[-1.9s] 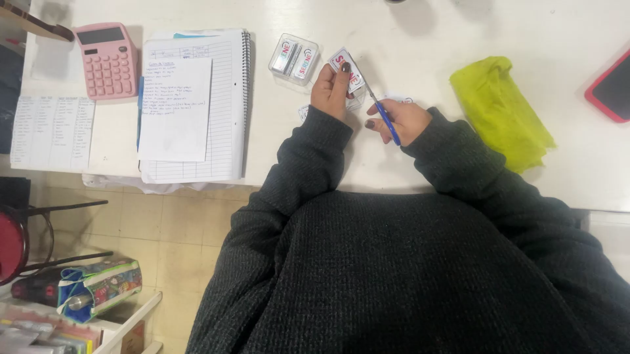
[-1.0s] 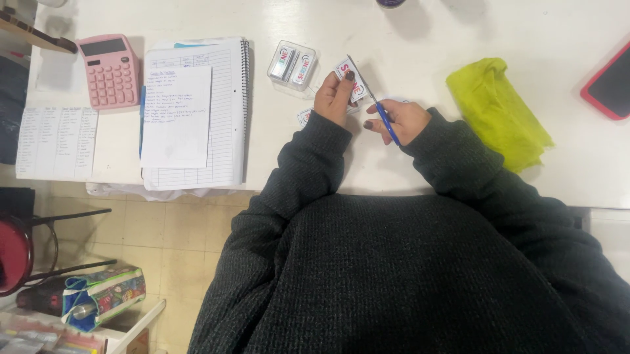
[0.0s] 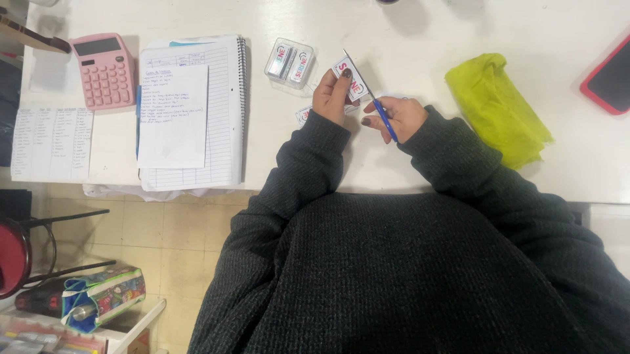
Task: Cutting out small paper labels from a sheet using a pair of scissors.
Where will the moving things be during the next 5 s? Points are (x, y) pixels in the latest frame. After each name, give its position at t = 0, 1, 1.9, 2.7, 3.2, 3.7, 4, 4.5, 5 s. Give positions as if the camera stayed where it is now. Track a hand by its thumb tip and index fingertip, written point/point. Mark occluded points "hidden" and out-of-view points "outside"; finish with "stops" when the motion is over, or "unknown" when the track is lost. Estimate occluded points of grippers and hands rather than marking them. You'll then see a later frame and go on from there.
small printed paper label: (349, 79) (349, 91) (355, 91) (348, 86) stops
right hand: (365, 120)/(368, 114) (365, 121)/(364, 112) (364, 117)/(365, 112) (367, 120)/(369, 111) (383, 121)/(378, 113) (384, 124)/(380, 116) stops

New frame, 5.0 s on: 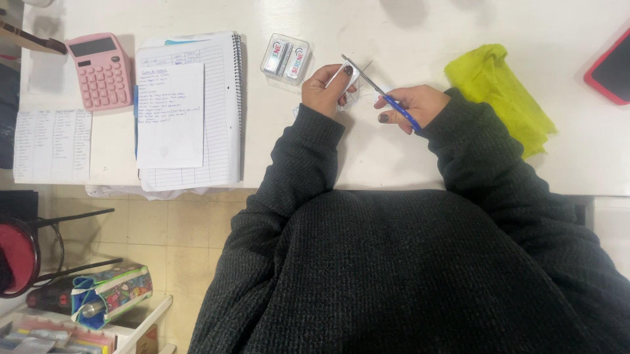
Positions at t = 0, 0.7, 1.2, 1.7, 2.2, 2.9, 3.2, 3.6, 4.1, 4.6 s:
blue-handled scissors: (384, 94) (382, 94) (379, 94) (370, 96) (370, 95) (371, 92) (371, 92) (372, 93) (371, 95) (370, 99)
small printed paper label: (345, 77) (347, 77) (344, 77) (329, 73) (333, 76) (340, 77) (339, 77) (336, 74) (332, 70) (330, 67)
left hand: (346, 72)/(350, 70) (343, 71)/(346, 68) (340, 71)/(340, 63) (332, 67)/(342, 73) (338, 73)/(345, 75) (348, 73)/(350, 82) (347, 72)/(348, 80) (343, 70)/(342, 77) (335, 69)/(338, 74) (331, 66)/(335, 70)
right hand: (384, 117)/(380, 109) (379, 117)/(380, 108) (376, 120)/(377, 111) (360, 118)/(366, 115) (363, 117)/(361, 108) (362, 112)/(362, 107) (362, 112)/(364, 107) (363, 113)/(365, 107) (362, 117)/(365, 110) (366, 121)/(364, 113)

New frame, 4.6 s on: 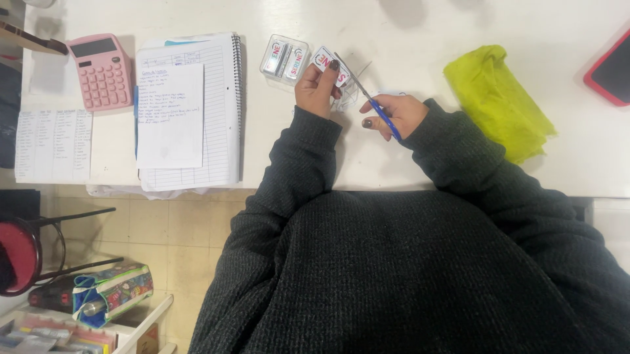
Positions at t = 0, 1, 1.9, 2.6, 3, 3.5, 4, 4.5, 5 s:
left hand: (332, 67)/(336, 70) (339, 72)/(346, 73) (351, 74)/(353, 87) (350, 72)/(353, 88) (344, 71)/(348, 80) (343, 75)/(344, 78) (343, 75)/(345, 78) (341, 72)/(344, 76) (340, 71)/(344, 76)

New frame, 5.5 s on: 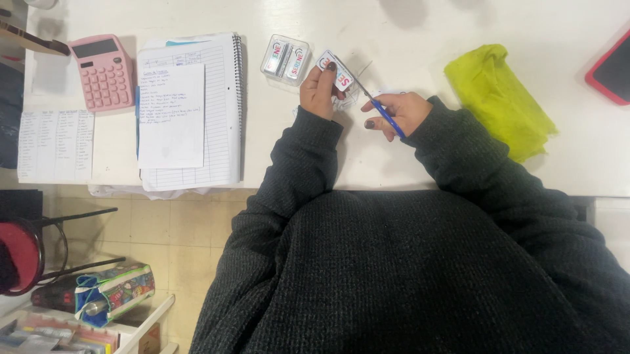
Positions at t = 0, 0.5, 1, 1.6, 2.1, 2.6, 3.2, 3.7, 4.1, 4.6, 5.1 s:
small printed paper label: (336, 71) (338, 73) (338, 74) (343, 81) (344, 81) (344, 82) (344, 82) (347, 77) (353, 86) stops
left hand: (330, 67)/(340, 70) (333, 70)/(345, 73) (333, 71)/(344, 73) (336, 74)/(347, 80) (338, 72)/(348, 78) (337, 73)/(344, 80) (339, 73)/(346, 75) (341, 70)/(344, 65) (351, 75)/(358, 79) stops
right hand: (373, 126)/(367, 113) (367, 121)/(368, 116) (368, 122)/(369, 116) (370, 126)/(367, 113) (365, 123)/(366, 115) (364, 122)/(368, 118) (363, 122)/(368, 119) (369, 113)/(369, 107) stops

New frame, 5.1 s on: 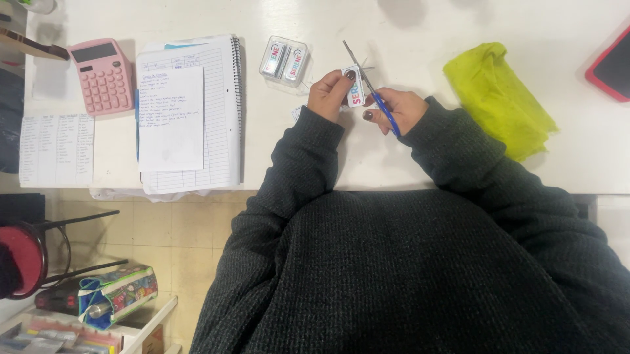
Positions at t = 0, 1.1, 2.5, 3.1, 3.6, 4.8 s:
small printed paper label: (353, 86) (344, 80) (338, 78) stops
left hand: (350, 76)/(357, 78) (341, 71)/(347, 70) (337, 71)/(337, 66) (338, 70)/(340, 67) (338, 71)/(339, 68) (345, 75)/(344, 68)

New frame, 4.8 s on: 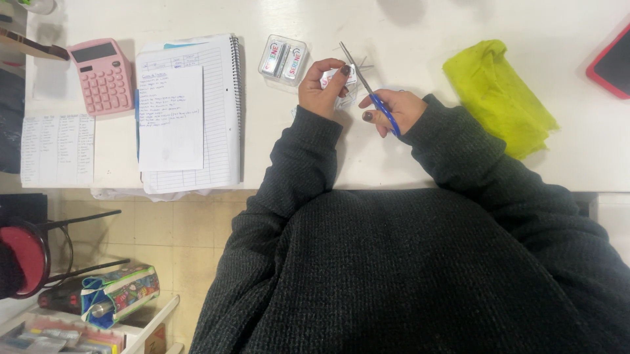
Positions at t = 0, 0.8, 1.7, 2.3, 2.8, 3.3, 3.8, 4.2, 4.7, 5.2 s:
left hand: (344, 73)/(343, 66) (344, 73)/(341, 67) (338, 71)/(324, 53) (339, 70)/(328, 71) stops

